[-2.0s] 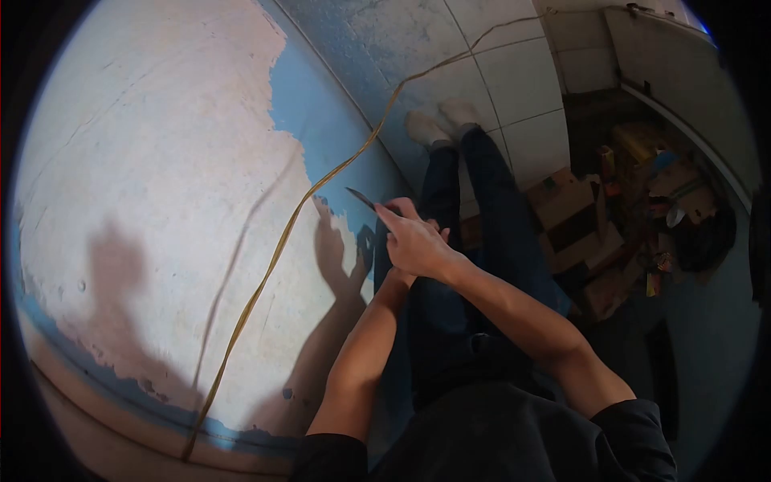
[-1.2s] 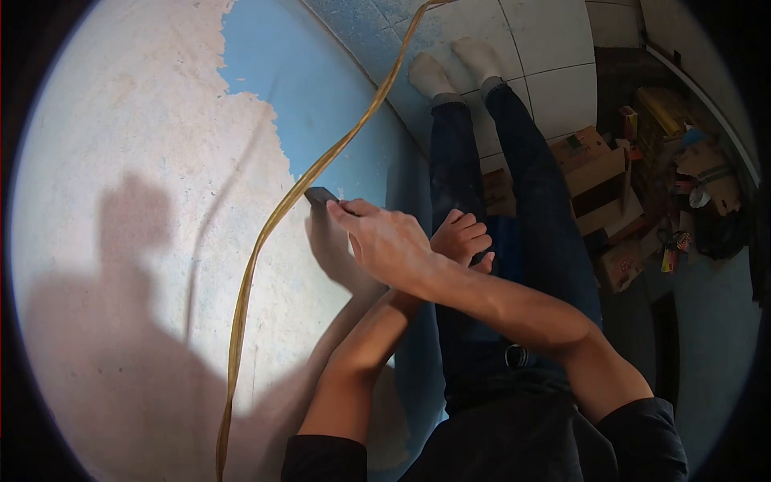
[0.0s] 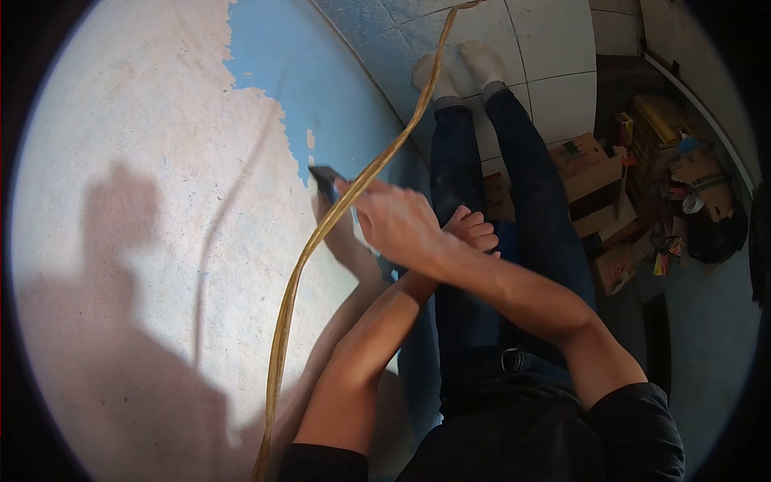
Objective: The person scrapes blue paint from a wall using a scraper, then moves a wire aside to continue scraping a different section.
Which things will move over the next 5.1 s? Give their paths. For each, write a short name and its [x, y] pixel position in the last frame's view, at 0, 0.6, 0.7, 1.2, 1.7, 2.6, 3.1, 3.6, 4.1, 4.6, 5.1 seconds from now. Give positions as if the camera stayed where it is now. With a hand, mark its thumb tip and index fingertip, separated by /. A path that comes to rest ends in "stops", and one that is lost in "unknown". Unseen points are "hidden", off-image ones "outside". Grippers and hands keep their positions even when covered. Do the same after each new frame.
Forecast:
metal paint scraper: [328, 180] [329, 173] [328, 192] [325, 169] [324, 185] [327, 183] [324, 180] [313, 144] [310, 143] [310, 169] [305, 155]
left hand: [494, 255]/[480, 249] [492, 255]/[483, 247] [495, 258]/[485, 250] [494, 254]/[487, 246] [494, 253]/[487, 246] [495, 252]/[487, 248] [494, 251]/[488, 249] [495, 251]/[484, 246] [500, 258]/[497, 247] stops
right hand: [366, 209]/[344, 190] [362, 198]/[343, 177] [364, 220]/[345, 202] [361, 198]/[341, 177] [367, 213]/[342, 188] [357, 202]/[343, 184] [356, 204]/[344, 193] [345, 172]/[331, 154] [344, 167]/[321, 144] [349, 191]/[342, 185] [344, 175]/[321, 156]

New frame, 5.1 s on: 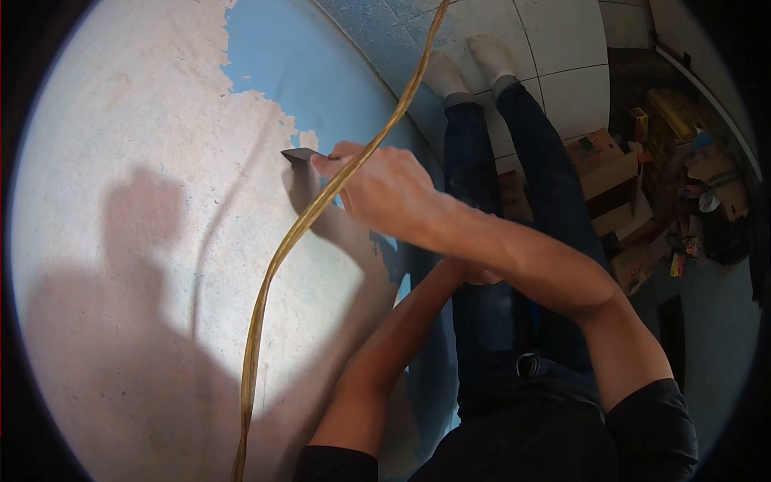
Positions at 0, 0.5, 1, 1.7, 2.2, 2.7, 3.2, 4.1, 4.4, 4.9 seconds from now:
metal paint scraper: [304, 157] [295, 125] [312, 168] [314, 159] [314, 166] [306, 129] [321, 130] [322, 144] [320, 111] [314, 135]
left hand: [504, 255]/[505, 243] [516, 267]/[524, 242] [504, 255]/[498, 248] [507, 263]/[504, 249] [505, 263]/[504, 246] [514, 265]/[519, 246] [514, 268]/[521, 245] [509, 266]/[517, 239] stops
right hand: [343, 176]/[320, 158] [326, 148]/[310, 132] [351, 190]/[330, 174] [350, 173]/[333, 162] [352, 190]/[336, 169] [338, 158]/[323, 141] [354, 147]/[334, 133] [357, 158]/[335, 144] [348, 124]/[329, 113] [343, 151]/[336, 145]

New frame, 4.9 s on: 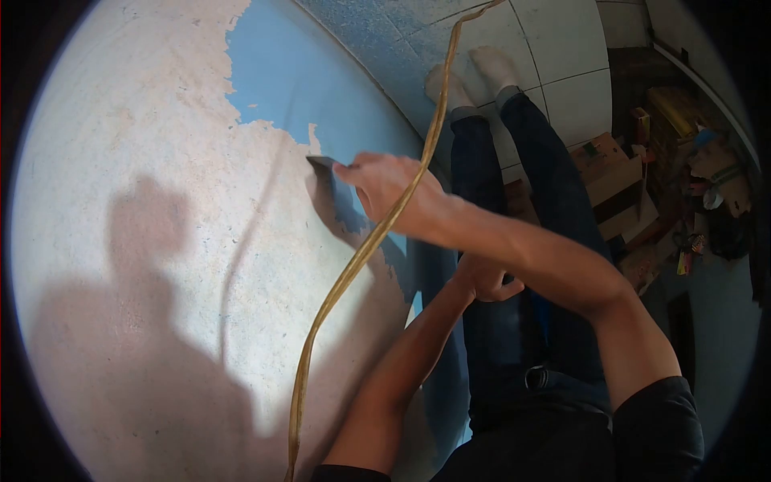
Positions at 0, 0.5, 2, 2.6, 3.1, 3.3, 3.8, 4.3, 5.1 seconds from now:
metal paint scraper: [326, 165] [322, 165] [293, 139] [292, 119] [294, 116] [293, 126] [295, 113] [283, 134] [281, 102]
right hand: [357, 181]/[348, 174] [359, 182]/[334, 169] [330, 152]/[307, 141] [318, 130]/[305, 126] [321, 127]/[302, 119] [328, 142]/[311, 131] [322, 125]/[303, 117] [316, 148]/[304, 142] [313, 112]/[295, 108]

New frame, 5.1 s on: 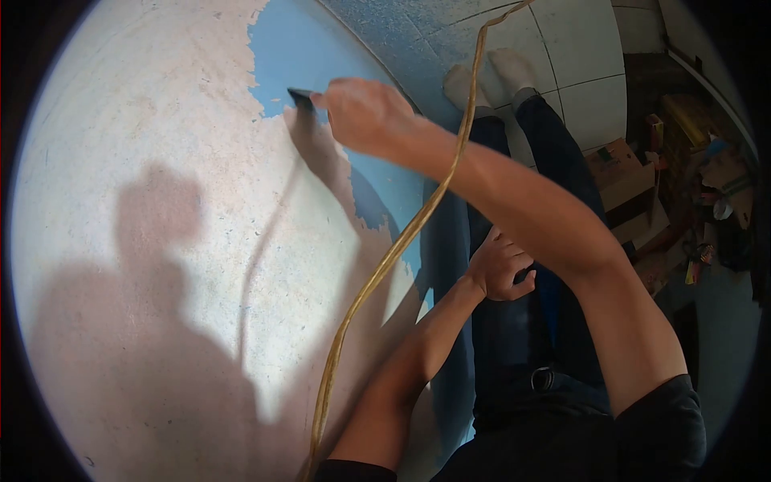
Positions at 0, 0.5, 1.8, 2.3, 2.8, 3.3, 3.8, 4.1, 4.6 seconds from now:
metal paint scraper: [305, 98] [308, 106] [314, 97] [305, 117] [298, 97] [293, 130] [288, 118] [280, 99] [286, 129]
right hand: [336, 109]/[319, 104] [334, 113]/[324, 112] [341, 113]/[329, 113] [342, 132]/[322, 128] [330, 118]/[311, 108] [326, 147]/[307, 136] [324, 135]/[303, 124] [308, 112]/[297, 106] [322, 143]/[310, 139]

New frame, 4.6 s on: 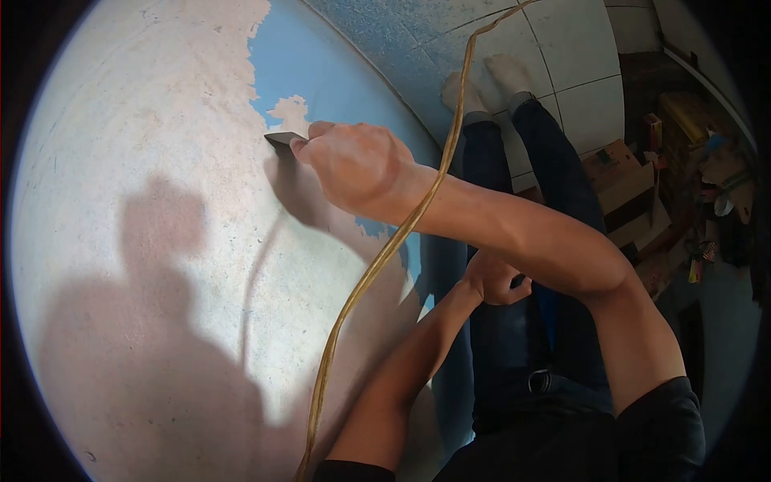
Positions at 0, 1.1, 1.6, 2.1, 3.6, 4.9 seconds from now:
metal paint scraper: [287, 141] [292, 117] [294, 132] [294, 134] [287, 118] [268, 107]
left hand: [526, 284]/[537, 265] [524, 282]/[533, 266] [525, 283]/[531, 269] [528, 278]/[519, 270] stops
right hand: [321, 153]/[309, 150] [312, 126]/[313, 131] [316, 144]/[321, 150] [323, 139]/[313, 139] [315, 133]/[299, 126] [304, 112]/[290, 113]

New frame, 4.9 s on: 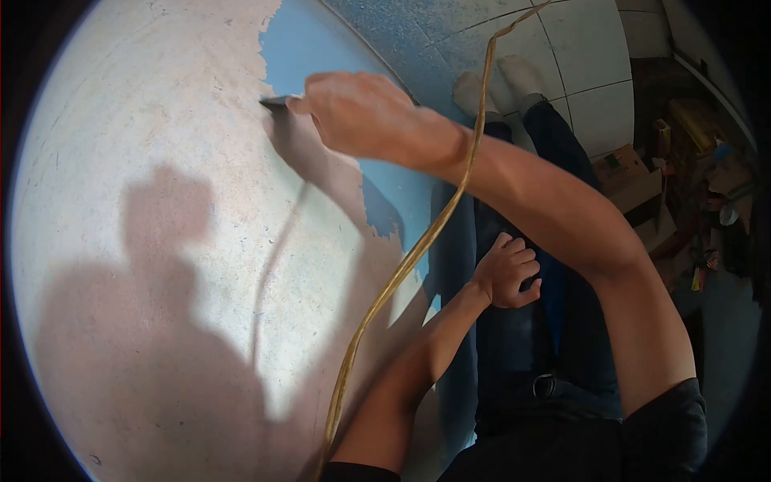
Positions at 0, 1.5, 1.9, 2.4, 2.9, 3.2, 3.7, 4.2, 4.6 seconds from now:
metal paint scraper: [281, 104] [353, 143] [352, 144] [353, 126] [355, 118] [348, 114] [343, 128] [347, 136] [349, 127]
left hand: [537, 283]/[527, 275] [535, 286]/[542, 269] [538, 284]/[535, 272] [536, 281]/[529, 270] [532, 285]/[527, 272] [532, 285]/[528, 273] [534, 283]/[525, 275] stops
right hand: [318, 110]/[303, 110] [387, 156]/[365, 147] [385, 153]/[362, 146] [384, 138]/[364, 131] [381, 128]/[361, 121] [377, 129]/[356, 122] [373, 139]/[351, 133] [384, 149]/[360, 142] [384, 139]/[362, 133]

